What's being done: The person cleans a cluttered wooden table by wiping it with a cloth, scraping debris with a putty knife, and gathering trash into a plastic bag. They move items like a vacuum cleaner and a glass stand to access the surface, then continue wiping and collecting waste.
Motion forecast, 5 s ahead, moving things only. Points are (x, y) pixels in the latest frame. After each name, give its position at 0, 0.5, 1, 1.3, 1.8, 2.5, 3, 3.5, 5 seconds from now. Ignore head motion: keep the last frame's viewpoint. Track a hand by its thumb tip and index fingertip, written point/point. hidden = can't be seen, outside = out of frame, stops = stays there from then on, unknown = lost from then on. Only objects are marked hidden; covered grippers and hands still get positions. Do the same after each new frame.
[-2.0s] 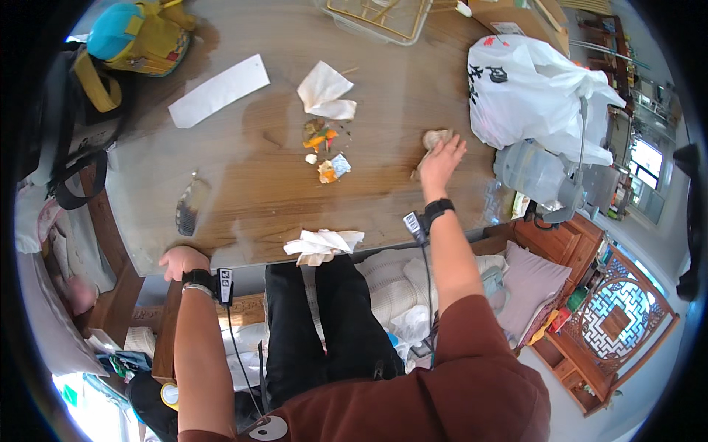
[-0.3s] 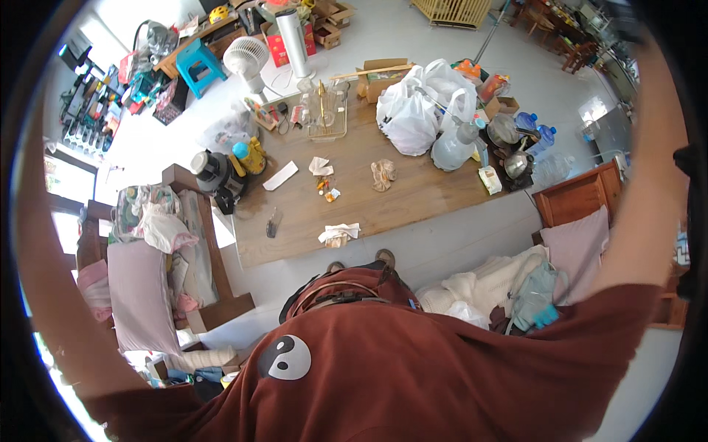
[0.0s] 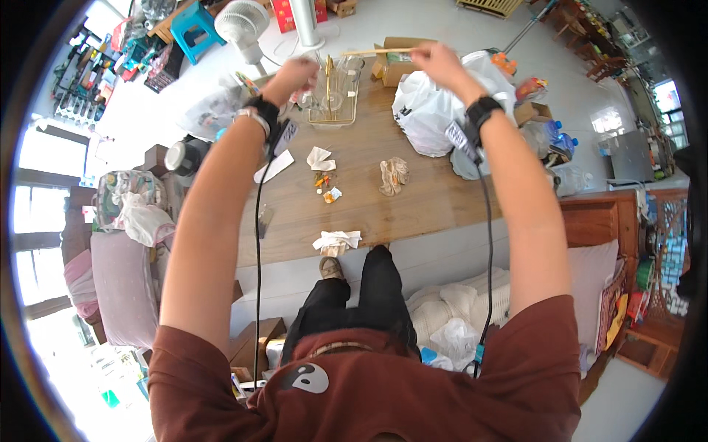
beige wiping cloth: (393, 176) (391, 165) (369, 128) (365, 107) (368, 164) (383, 143) (429, 173) (414, 191) (360, 177)
left hand: (315, 66)/(316, 72) (298, 185)/(293, 175) (299, 190)/(293, 176) (300, 192)/(295, 179) (301, 192)/(296, 178) (299, 190)/(294, 175) stops
right hand: (410, 57)/(410, 53) (380, 180)/(388, 164) (364, 146)/(368, 129) (362, 125)/(365, 109) (367, 181)/(366, 162) (378, 162)/(386, 144) (421, 186)/(435, 173) (406, 201)/(417, 187) (360, 190)/(357, 179)

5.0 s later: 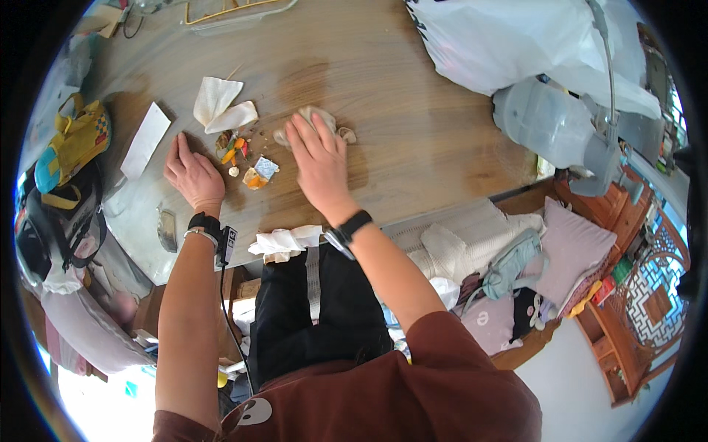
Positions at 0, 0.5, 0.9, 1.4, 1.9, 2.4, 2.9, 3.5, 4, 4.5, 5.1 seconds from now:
beige wiping cloth: (314, 125) (379, 193) (432, 166) (429, 133) (300, 46) (290, 38) (428, 137) (258, 153) (343, 214) (388, 199) (392, 164)
folded white tissue: (222, 105) (222, 105) (222, 105) (222, 105) (222, 105) (222, 105) (211, 128) (199, 134) stops
crumpled stained tissues: (284, 242) (284, 242) (284, 242) (284, 242) (284, 242) (284, 242) (284, 242) (284, 242) (278, 241) (257, 236) (257, 236)
long orange peel strip: (230, 155) (230, 155) (230, 155) (230, 155) (230, 155) (230, 155) (238, 162) (191, 180) stops
left hand: (196, 153)/(181, 132) (195, 151)/(180, 131) (193, 152)/(178, 131) (198, 157)/(182, 135) (208, 161)/(190, 138) (211, 156)/(193, 133) (213, 149)/(192, 127) (168, 200)/(152, 175) (135, 240)/(122, 231) stops
right hand: (315, 142)/(308, 119) (377, 205)/(380, 182) (420, 178)/(434, 156) (415, 149)/(426, 120) (307, 71)/(288, 39) (288, 69)/(280, 38) (418, 131)/(437, 114) (270, 163)/(276, 136) (325, 226)/(345, 214) (385, 208)/(408, 196) (388, 174)/(395, 149)

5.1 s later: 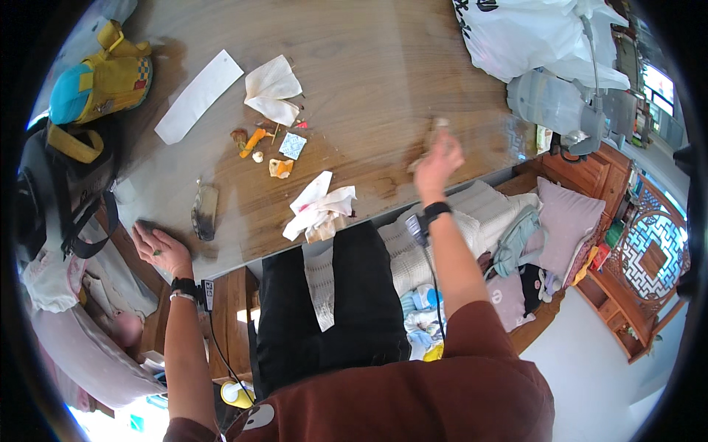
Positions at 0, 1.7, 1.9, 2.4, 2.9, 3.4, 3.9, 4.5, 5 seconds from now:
beige wiping cloth: (431, 141) (349, 113) (349, 113) (349, 113) (349, 113) (380, 127) (331, 235) (277, 147) (259, 120)
gold cup rack with glasses and clear tray: hidden (406, 13) (421, 36) (439, 89) (432, 90) stops
folded white tissue: (273, 90) (273, 90) (273, 90) (273, 90) (273, 90) (273, 90) (273, 90) (273, 90) (286, 80)
long orange peel strip: (252, 141) (252, 141) (252, 141) (252, 141) (252, 141) (252, 141) (252, 141) (255, 139) (267, 125)
small blue-white wrapper: (292, 145) (292, 145) (292, 145) (292, 145) (292, 145) (292, 145) (292, 145) (304, 126) (303, 128)
right hand: (430, 149)/(438, 126) (434, 77)/(429, 88) (444, 99)/(437, 106) (459, 151)/(453, 149) (376, 201)/(383, 182) (378, 145)/(382, 120) (339, 251)/(329, 238) (281, 167)/(279, 148) (266, 129)/(260, 107)

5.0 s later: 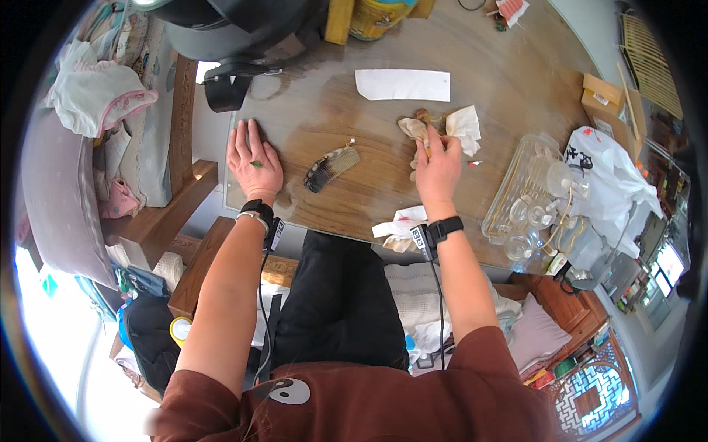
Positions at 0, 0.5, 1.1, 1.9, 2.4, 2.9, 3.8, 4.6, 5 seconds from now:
beige wiping cloth: (417, 134) (416, 138) (416, 138) (268, 183) (354, 99) (355, 84) (367, 89) (289, 135) (380, 87)
dark translucent comb: (331, 168) (331, 168) (345, 158) (255, 266) (270, 277) (265, 277) (285, 278) (287, 272) (275, 274)
long orange peel strip: (431, 145) (446, 144) stops
left hand: (264, 144)/(251, 120) (270, 146)/(255, 122) (345, 169)/(336, 142) (259, 273)/(250, 268) (273, 284)/(265, 280) (269, 283)/(261, 277) (288, 281)/(279, 279) (292, 277)/(284, 275) (280, 278)/(271, 275)
right hand: (418, 144)/(428, 126) (325, 155)/(326, 134) (436, 157)/(453, 132) (269, 209)/(266, 187) (352, 81)/(367, 85) (356, 101)/(352, 77) (357, 109)/(366, 94) (301, 143)/(295, 119) (369, 106)/(370, 83)

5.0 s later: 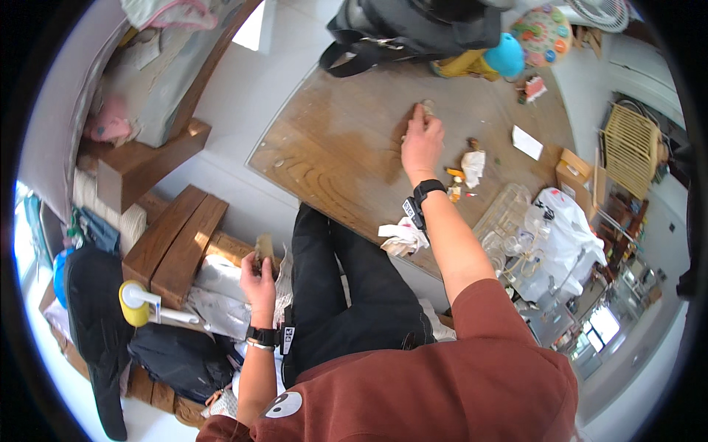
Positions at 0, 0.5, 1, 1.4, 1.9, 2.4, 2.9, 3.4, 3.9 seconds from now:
beige wiping cloth: (424, 113) (339, 152) (330, 183) (446, 149) (422, 278) (405, 289) (438, 250) stops
dark translucent comb: (263, 253) (263, 236) (279, 155) (320, 133) (330, 136) stops
left hand: (267, 259)/(257, 254) (263, 242)/(254, 236) (269, 159)/(266, 145) (301, 137)/(301, 120) (378, 227)/(394, 212) (355, 226)/(362, 215) (222, 211)/(227, 194) (230, 188)/(233, 177) (294, 296)/(293, 282)
right hand: (409, 124)/(419, 106) (345, 170)/(333, 151) (322, 191)/(317, 181) (453, 163)/(455, 145) (428, 280)/(435, 273) (410, 293)/(415, 288) (441, 266)/(444, 258) (411, 318)/(408, 316) (475, 291)/(478, 290)

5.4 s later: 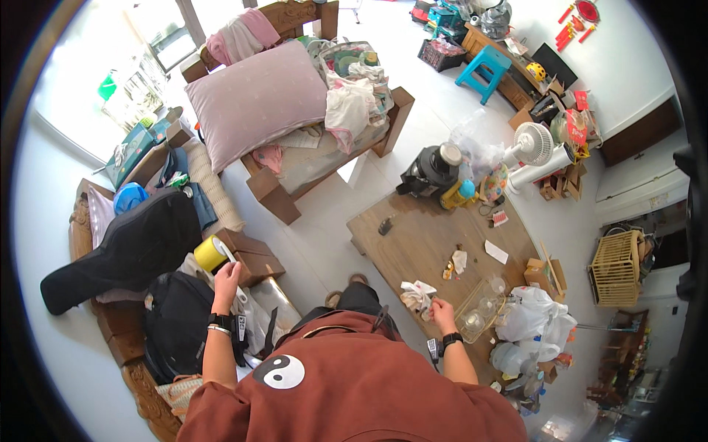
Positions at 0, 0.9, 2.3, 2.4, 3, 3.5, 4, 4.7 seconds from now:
left hand: (239, 265)/(237, 266) (250, 106)/(251, 107) (493, 79)/(493, 82) (492, 78)/(493, 81) (502, 55)/(500, 57) (535, 68)/(527, 69) (579, 105)/(575, 108) (609, 187)/(608, 188)
right hand: (433, 305)/(429, 303) (413, 258)/(411, 257) (407, 193)/(405, 192) (409, 189)/(408, 187) (427, 150)/(425, 150) (507, 120)/(507, 119) (549, 134)/(551, 136) (568, 198)/(566, 204)

